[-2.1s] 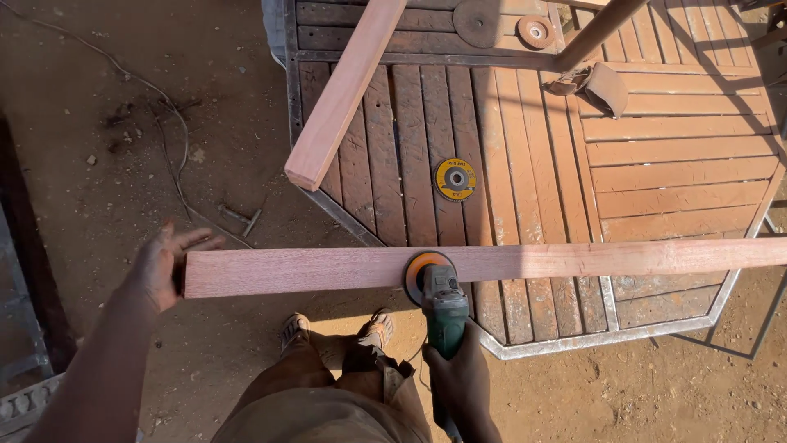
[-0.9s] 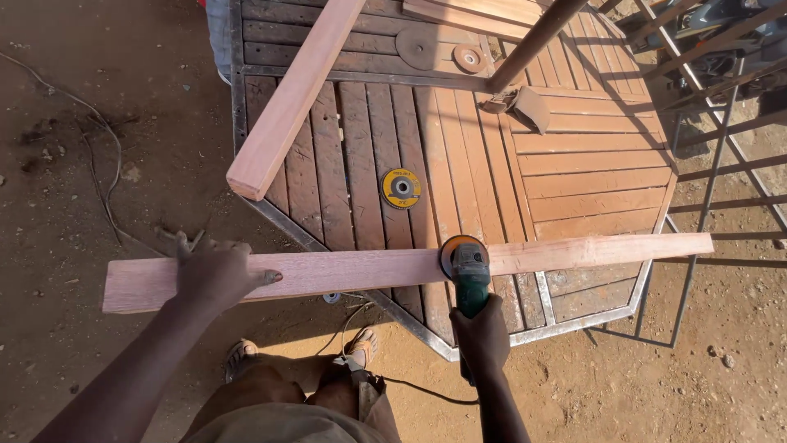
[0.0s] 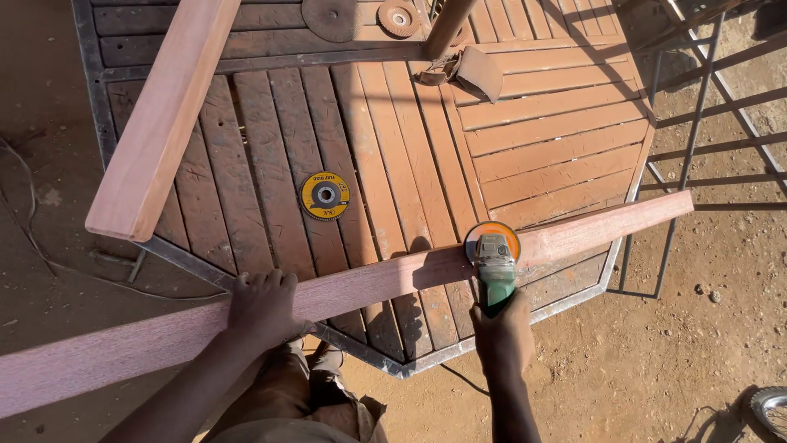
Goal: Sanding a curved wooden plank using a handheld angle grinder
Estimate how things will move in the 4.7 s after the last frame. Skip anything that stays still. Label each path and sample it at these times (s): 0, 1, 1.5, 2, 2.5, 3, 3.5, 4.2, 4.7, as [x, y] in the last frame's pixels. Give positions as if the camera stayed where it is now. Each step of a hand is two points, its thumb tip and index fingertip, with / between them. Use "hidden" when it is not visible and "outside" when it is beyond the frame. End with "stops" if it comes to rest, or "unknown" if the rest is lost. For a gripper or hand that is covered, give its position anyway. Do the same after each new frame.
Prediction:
green angle grinder: [496, 277] [410, 311] [397, 312] [421, 300] [430, 308] [491, 305] [453, 326] [471, 318] [483, 310]
long curved wooden plank: [424, 271] [425, 267] [437, 265] [451, 263] [461, 263] [456, 263] [451, 261] [454, 261] [470, 260]
left hand: [314, 329]/[290, 284] [301, 339]/[288, 288] [293, 330]/[268, 285] [290, 329]/[264, 282] [291, 329]/[267, 284] [294, 327]/[267, 289] [301, 325]/[275, 282] [304, 326]/[278, 282] [334, 323]/[327, 274]
right hand: [476, 307]/[509, 301] [397, 343]/[417, 332] [380, 343]/[402, 329] [402, 326]/[426, 316] [414, 336]/[435, 319] [465, 321]/[494, 317] [433, 352]/[456, 345] [451, 346]/[471, 333] [474, 346]/[496, 330]

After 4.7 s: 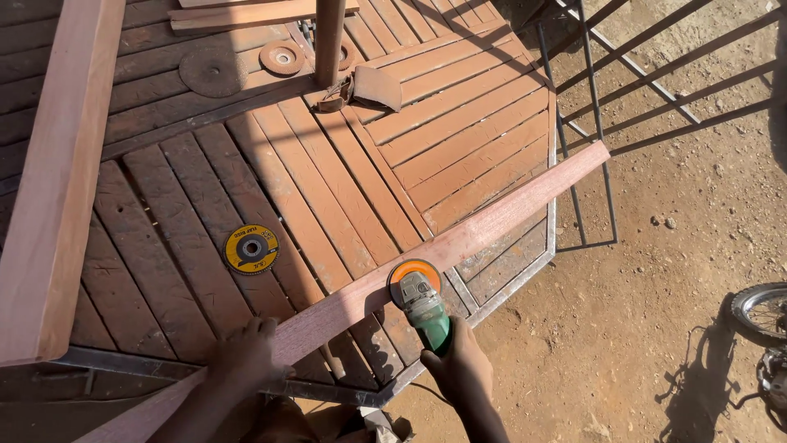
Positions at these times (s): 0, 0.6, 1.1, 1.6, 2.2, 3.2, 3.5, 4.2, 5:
green angle grinder: [428, 315] [507, 280] [554, 258] [477, 265] [500, 234] [482, 263] [535, 249] [587, 220] [607, 213]
long curved wooden plank: [412, 267] [404, 266] [410, 265] [401, 273] [393, 280] [380, 289] [375, 288] [412, 265] [437, 260]
left hand: [292, 374]/[272, 326] [365, 314]/[353, 287] [359, 311]/[358, 289] [358, 311]/[359, 290] [359, 308]/[362, 286] [324, 337]/[316, 309] [326, 337]/[315, 307] [416, 291]/[392, 259] [471, 265]/[444, 231]
right hand: [427, 354]/[446, 331] [508, 317]/[523, 294] [546, 282]/[564, 273] [485, 303]/[505, 269] [492, 260]/[518, 245] [484, 303]/[504, 269] [523, 276]/[546, 262] [582, 242]/[593, 231] [606, 233]/[615, 220]

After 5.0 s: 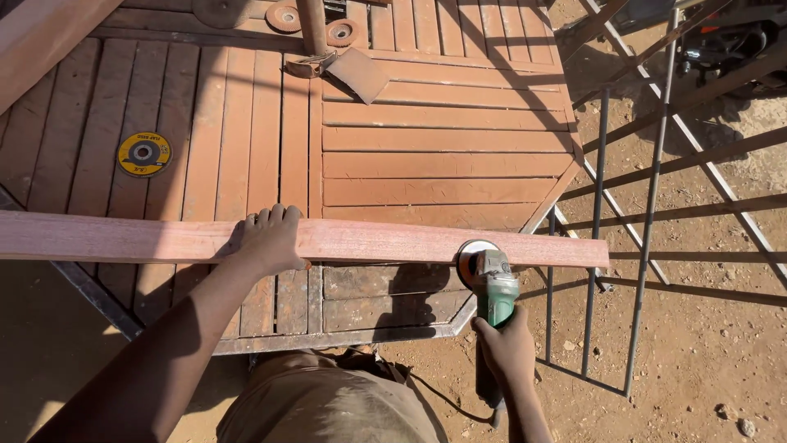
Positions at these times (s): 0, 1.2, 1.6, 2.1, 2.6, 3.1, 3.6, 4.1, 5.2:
green angle grinder: [496, 299] [486, 273] [430, 262] [608, 271] [559, 261] [669, 278] [566, 262] [621, 259] [556, 289]
long curved wooden plank: [264, 240] [257, 239] [266, 241] [317, 238] [330, 239] [332, 239] [342, 240] stops
left hand: [305, 269]/[297, 219] [302, 267]/[296, 222] [301, 270]/[296, 223] [428, 272]/[407, 228] [455, 271]/[445, 227] [455, 270]/[446, 228] [454, 272]/[443, 227] [450, 257]/[451, 230] [451, 271]/[443, 229]
right hand: [476, 320]/[506, 316] [461, 282]/[494, 287] [423, 298]/[448, 275] [591, 281]/[615, 287] [555, 294]/[577, 281] [654, 283]/[669, 289] [566, 294]/[583, 278] [605, 268]/[628, 268] [556, 320]/[572, 310]

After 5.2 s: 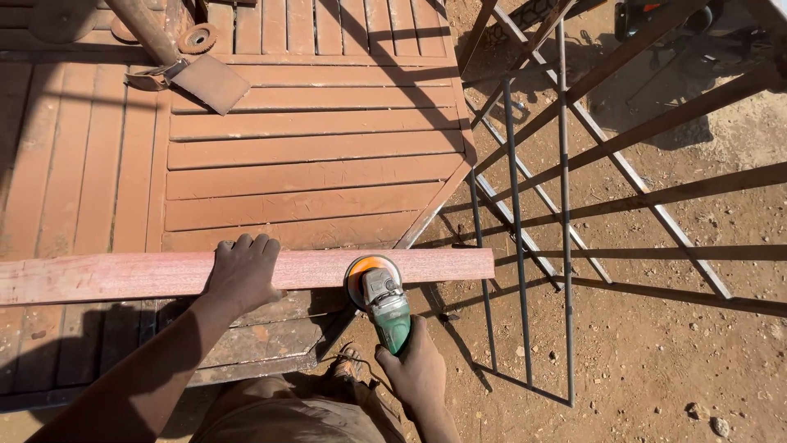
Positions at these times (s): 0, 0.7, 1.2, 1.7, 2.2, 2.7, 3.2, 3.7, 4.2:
green angle grinder: [389, 313] [412, 311] [255, 334] [377, 312] [292, 296] [503, 277] [301, 274] [286, 278] [517, 309]
long curved wooden plank: [105, 276] [76, 280] [45, 285] [51, 281] [57, 280] [66, 276] [58, 277] [61, 280] [91, 275]
left hand: [282, 297]/[272, 250] [255, 302]/[248, 248] [107, 305]/[96, 258] [127, 306]/[105, 254] [99, 293]/[101, 254] [99, 282]/[95, 259] [115, 300]/[102, 255] [124, 306]/[106, 255] [122, 288]/[109, 249]
right hand: [381, 350]/[407, 336] [391, 337]/[422, 332] [247, 378]/[280, 353] [355, 340]/[391, 334] [285, 337]/[319, 308] [480, 283]/[512, 294] [281, 306]/[318, 296] [272, 317]/[307, 300] [489, 313]/[521, 327]

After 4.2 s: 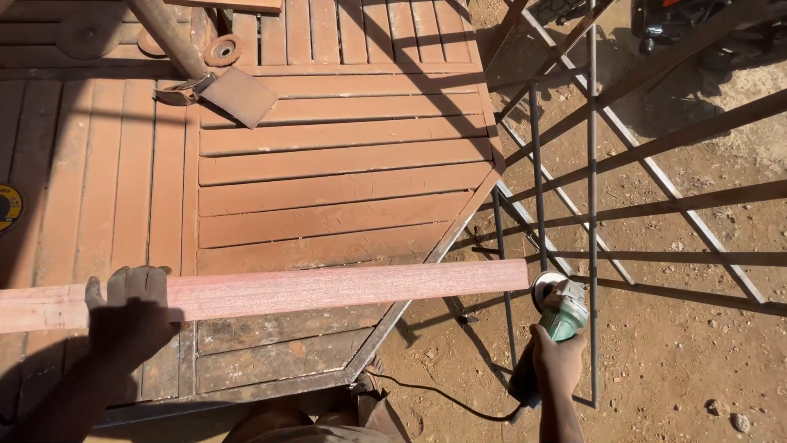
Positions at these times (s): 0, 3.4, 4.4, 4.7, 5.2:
green angle grinder: [559, 324] outside outside outside outside
long curved wooden plank: [141, 302] [47, 377] outside outside outside
left hand: [170, 312]/[157, 275] outside outside outside outside
right hand: [533, 328]/[564, 341] outside outside outside outside

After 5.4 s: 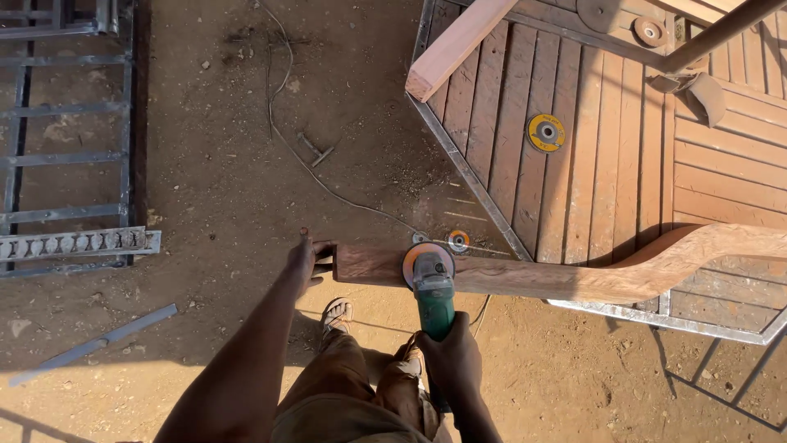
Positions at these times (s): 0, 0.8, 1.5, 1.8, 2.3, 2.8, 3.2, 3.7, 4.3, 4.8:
green angle grinder: [434, 298] [396, 304] [357, 297] [403, 307] [377, 293] [361, 284] [420, 294] [425, 300] [509, 306] [383, 299]
long curved wooden plank: [621, 283] [590, 281] [589, 279] [591, 277] [590, 278] [590, 276] [595, 275] [596, 276] [599, 277] [604, 279]
left hand: [302, 231]/[333, 245] [295, 217]/[337, 246] [295, 222]/[331, 239] [295, 224]/[332, 240] [289, 224]/[331, 241] [287, 225]/[331, 241] [292, 226]/[331, 239] stops
right hand: [420, 336]/[446, 333] [373, 338]/[405, 341] [344, 336]/[375, 331] [377, 335]/[408, 344] [354, 325]/[386, 328] [345, 319]/[377, 315] [400, 323]/[430, 329] [400, 325]/[432, 335] [484, 320]/[515, 335] [375, 340]/[405, 325]

